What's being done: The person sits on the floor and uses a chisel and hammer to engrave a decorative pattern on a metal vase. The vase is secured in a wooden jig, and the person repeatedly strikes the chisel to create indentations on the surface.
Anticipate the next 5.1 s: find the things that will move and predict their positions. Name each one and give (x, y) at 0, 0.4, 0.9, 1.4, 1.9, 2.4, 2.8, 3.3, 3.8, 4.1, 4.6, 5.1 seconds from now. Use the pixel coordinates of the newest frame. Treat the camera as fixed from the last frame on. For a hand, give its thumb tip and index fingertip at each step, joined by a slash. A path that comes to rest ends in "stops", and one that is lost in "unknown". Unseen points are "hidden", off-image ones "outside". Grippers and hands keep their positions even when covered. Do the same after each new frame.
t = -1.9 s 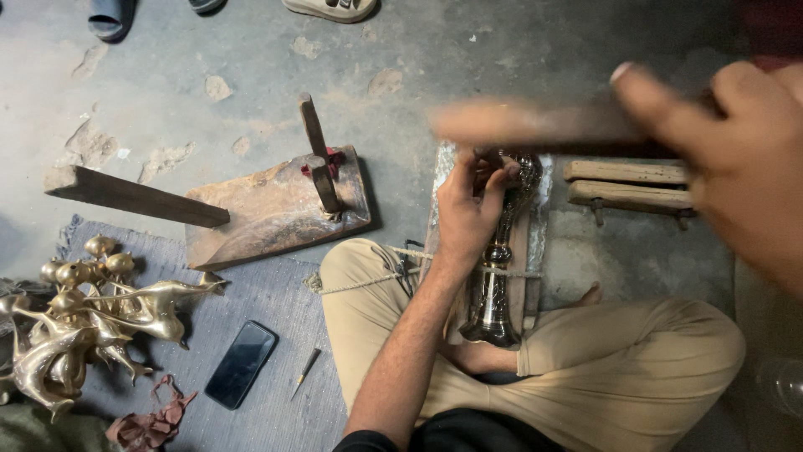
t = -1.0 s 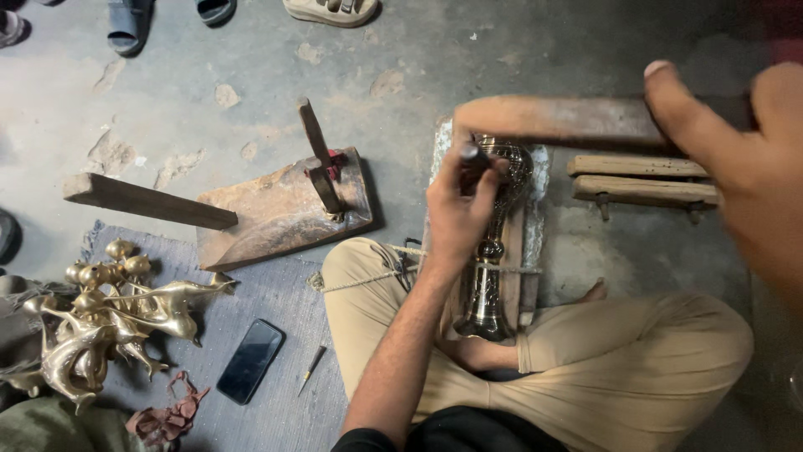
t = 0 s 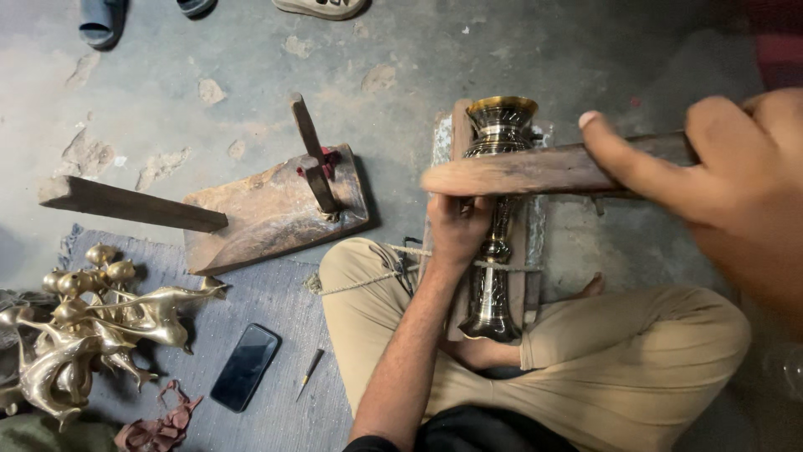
wooden mallet stick: (596, 167) (599, 179) (590, 173) (592, 179) (590, 168) (618, 171) (682, 143) (655, 153) (682, 128) (650, 152) (662, 171) (632, 194)
metal chisel: hidden hidden hidden hidden hidden (535, 156) (533, 156) (529, 160) (535, 147) (537, 153) (541, 164) (544, 175)
left hand: (487, 190)/(479, 175) (489, 193)/(495, 183) (481, 188)/(492, 181) (485, 189)/(483, 171) (485, 190)/(479, 165) (527, 177)/(533, 140) (527, 175)/(532, 144) (523, 172)/(530, 141) (531, 173)/(535, 142) (529, 174)/(533, 146) (533, 181)/(537, 154) (533, 192)/(545, 158)
right hand: (666, 161)/(604, 129) (672, 175)/(614, 141) (678, 167)/(624, 140) (662, 174)/(627, 134) (685, 165)/(645, 123) (683, 225)/(679, 160) (726, 188)/(741, 137) (705, 181)/(729, 120) (700, 166)/(728, 113) (702, 174)/(728, 121) (726, 191)/(756, 142) (692, 245)/(697, 187)

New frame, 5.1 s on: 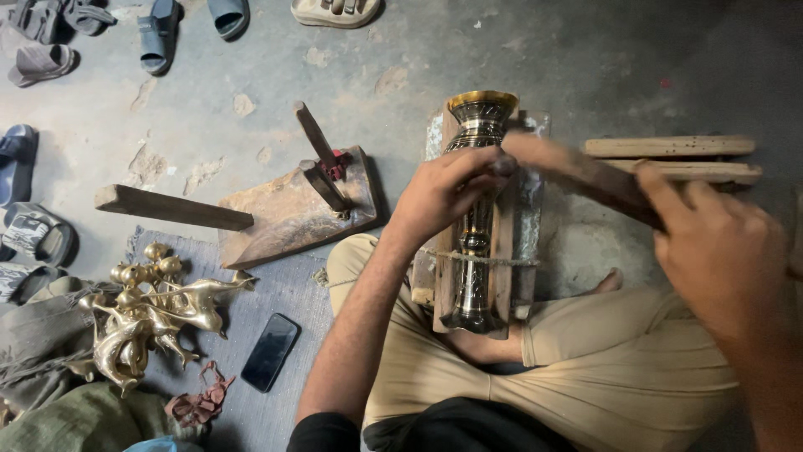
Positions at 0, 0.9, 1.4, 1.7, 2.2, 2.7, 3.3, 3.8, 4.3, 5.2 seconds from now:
wooden mallet stick: (602, 182) (603, 173) (590, 177) (667, 157) (621, 191) (596, 220) (687, 184) (605, 196) (698, 195) (622, 219)
metal chisel: (499, 167) (500, 165) (502, 163) (503, 162) (499, 167) (510, 174) (511, 169) (509, 171) (514, 171) (481, 164)
left hand: (492, 183)/(497, 150) (486, 181)/(494, 153) (490, 182)/(497, 152) (489, 182)/(501, 147) (495, 186)/(504, 154) (495, 190)/(508, 159) (495, 188)/(509, 156) (495, 187)/(513, 156) (492, 187)/(513, 158) (479, 186)/(493, 155)
right hand: (668, 233)/(666, 172) (654, 204)/(643, 147) (636, 201)/(648, 142) (652, 200)/(658, 146) (673, 218)/(698, 180) (639, 260)/(650, 211) (631, 229)/(659, 176) (617, 219)/(643, 181) (632, 226)/(656, 185) (619, 269)/(658, 212)

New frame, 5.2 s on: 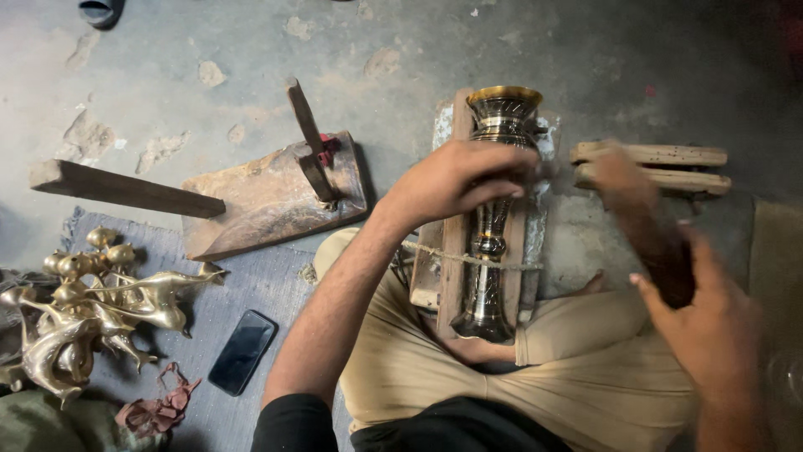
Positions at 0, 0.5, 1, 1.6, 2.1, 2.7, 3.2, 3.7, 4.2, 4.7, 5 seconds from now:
wooden mallet stick: (646, 232) (650, 237) (649, 230) (630, 236) (728, 257) (683, 275) (729, 258) (628, 209) (681, 197) (652, 224) (706, 232)
metal chisel: (527, 171) (534, 184) (535, 184) (524, 185) (530, 186) (531, 157) (567, 185) (571, 183) (570, 184) (564, 184) (571, 199)
left hand: (522, 194)/(542, 163) (514, 196)/(536, 168) (511, 194)/(535, 168) (507, 194)/(535, 172) (502, 195)/(532, 172) (518, 197)/(530, 149) (546, 214)/(566, 171) (551, 213)/(568, 171) (548, 213)/(567, 172) (539, 215)/(562, 174) (541, 220)/(569, 184)
right hand: (639, 282)/(685, 229) (654, 268)/(688, 261) (670, 271)/(690, 231) (663, 268)/(678, 251) (676, 276)/(701, 265) (618, 327)/(654, 309) (661, 268)/(688, 247) (637, 247)/(664, 214) (638, 254)/(665, 221) (665, 271)/(694, 235) (649, 277)/(681, 266)

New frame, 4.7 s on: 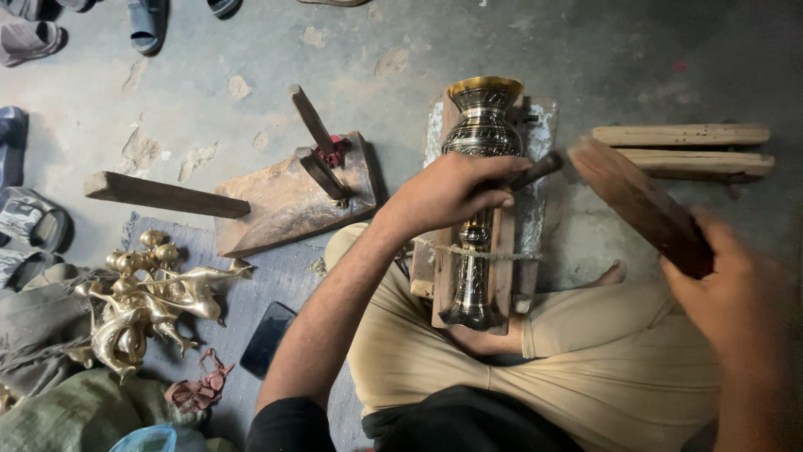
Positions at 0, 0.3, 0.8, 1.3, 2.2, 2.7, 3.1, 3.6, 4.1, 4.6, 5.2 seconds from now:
wooden mallet stick: (646, 210) (710, 217) (718, 233) (619, 175) (674, 142) (636, 199) (485, 367) (607, 223) (628, 191) (635, 176) (664, 169)
metal chisel: (533, 172) (539, 187) (499, 165) (501, 166) (498, 171) (488, 173) (415, 175) (509, 176) (526, 172) stops
left hand: (510, 204)/(532, 162) (511, 209)/(537, 172) (486, 202)/(496, 160) (486, 201)/(498, 159) (482, 202)/(498, 164) (474, 201)/(485, 167) (426, 207)/(425, 165) (496, 208)/(504, 167) (508, 208)/(521, 163) stops
right hand: (661, 259)/(692, 220) (649, 265)/(685, 253) (643, 237)/(672, 230) (626, 212)/(632, 166) (636, 210)/(647, 160) (685, 257)/(685, 194) (511, 341)/(483, 322) (565, 282)/(599, 252) (632, 236)/(675, 188) (625, 231)/(643, 186) (627, 237)/(652, 190)

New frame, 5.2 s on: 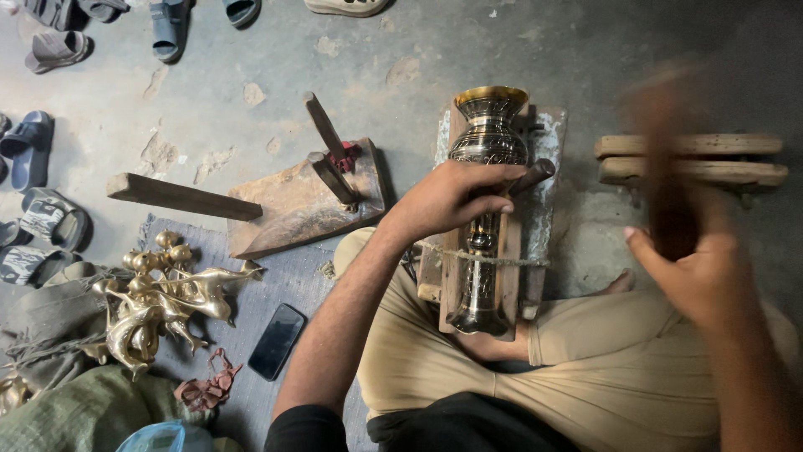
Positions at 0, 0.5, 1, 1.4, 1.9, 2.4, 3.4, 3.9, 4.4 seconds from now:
wooden mallet stick: (669, 176) (642, 230) (486, 382) (483, 366) (717, 168) (617, 175) (657, 176) (609, 246) (467, 367)
metal chisel: (529, 178) (526, 187) (431, 167) (479, 175) (514, 170) (516, 173) (512, 178) (510, 192) (478, 174)
left hand: (510, 209)/(526, 168) (507, 213)/(526, 177) (444, 201)/(446, 164) (489, 211)/(490, 167) (500, 207)/(510, 167) (501, 209)/(511, 167) (497, 210)/(508, 171) (489, 214)/(502, 182) (479, 212)/(479, 173)
right hand: (633, 243)/(657, 196) (655, 269)/(692, 253) (526, 358)/(519, 332) (524, 331)/(514, 305) (633, 224)/(663, 203) (624, 225)/(652, 191) (640, 233)/(665, 191) (623, 296)/(644, 267) (498, 349)/(470, 326)

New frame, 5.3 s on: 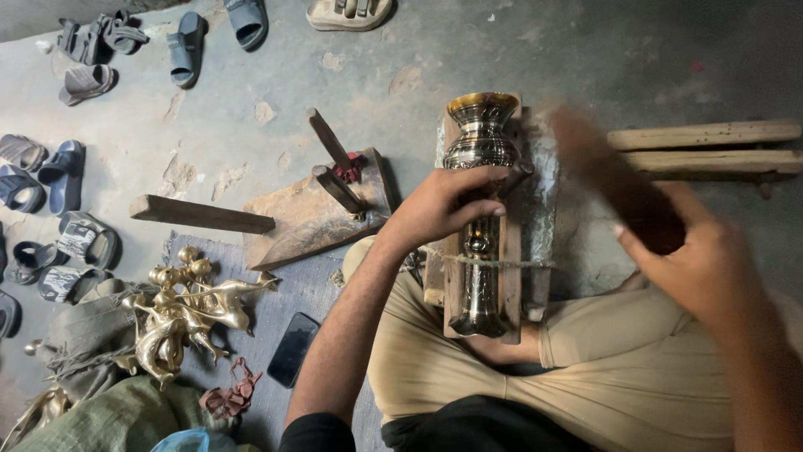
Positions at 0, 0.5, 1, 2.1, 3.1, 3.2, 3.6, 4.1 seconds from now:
wooden mallet stick: (625, 188) (598, 189) (657, 185) (471, 373) (649, 164) (599, 182) (621, 180) (609, 196)
metal chisel: (512, 180) (510, 184) (512, 184) (459, 172) (514, 179) (513, 180) (514, 179) (508, 185)
left hand: (502, 213)/(509, 173) (500, 212)/(510, 173) (496, 213)/(507, 176) (475, 211)/(471, 183) (499, 215)/(507, 174) stops
right hand: (623, 234)/(647, 199) (627, 234)/(651, 198) (640, 245)/(662, 197) (502, 349)/(483, 328) (628, 226)/(655, 184) (627, 225)/(652, 184) (629, 226)/(654, 183) (637, 229)/(661, 188)

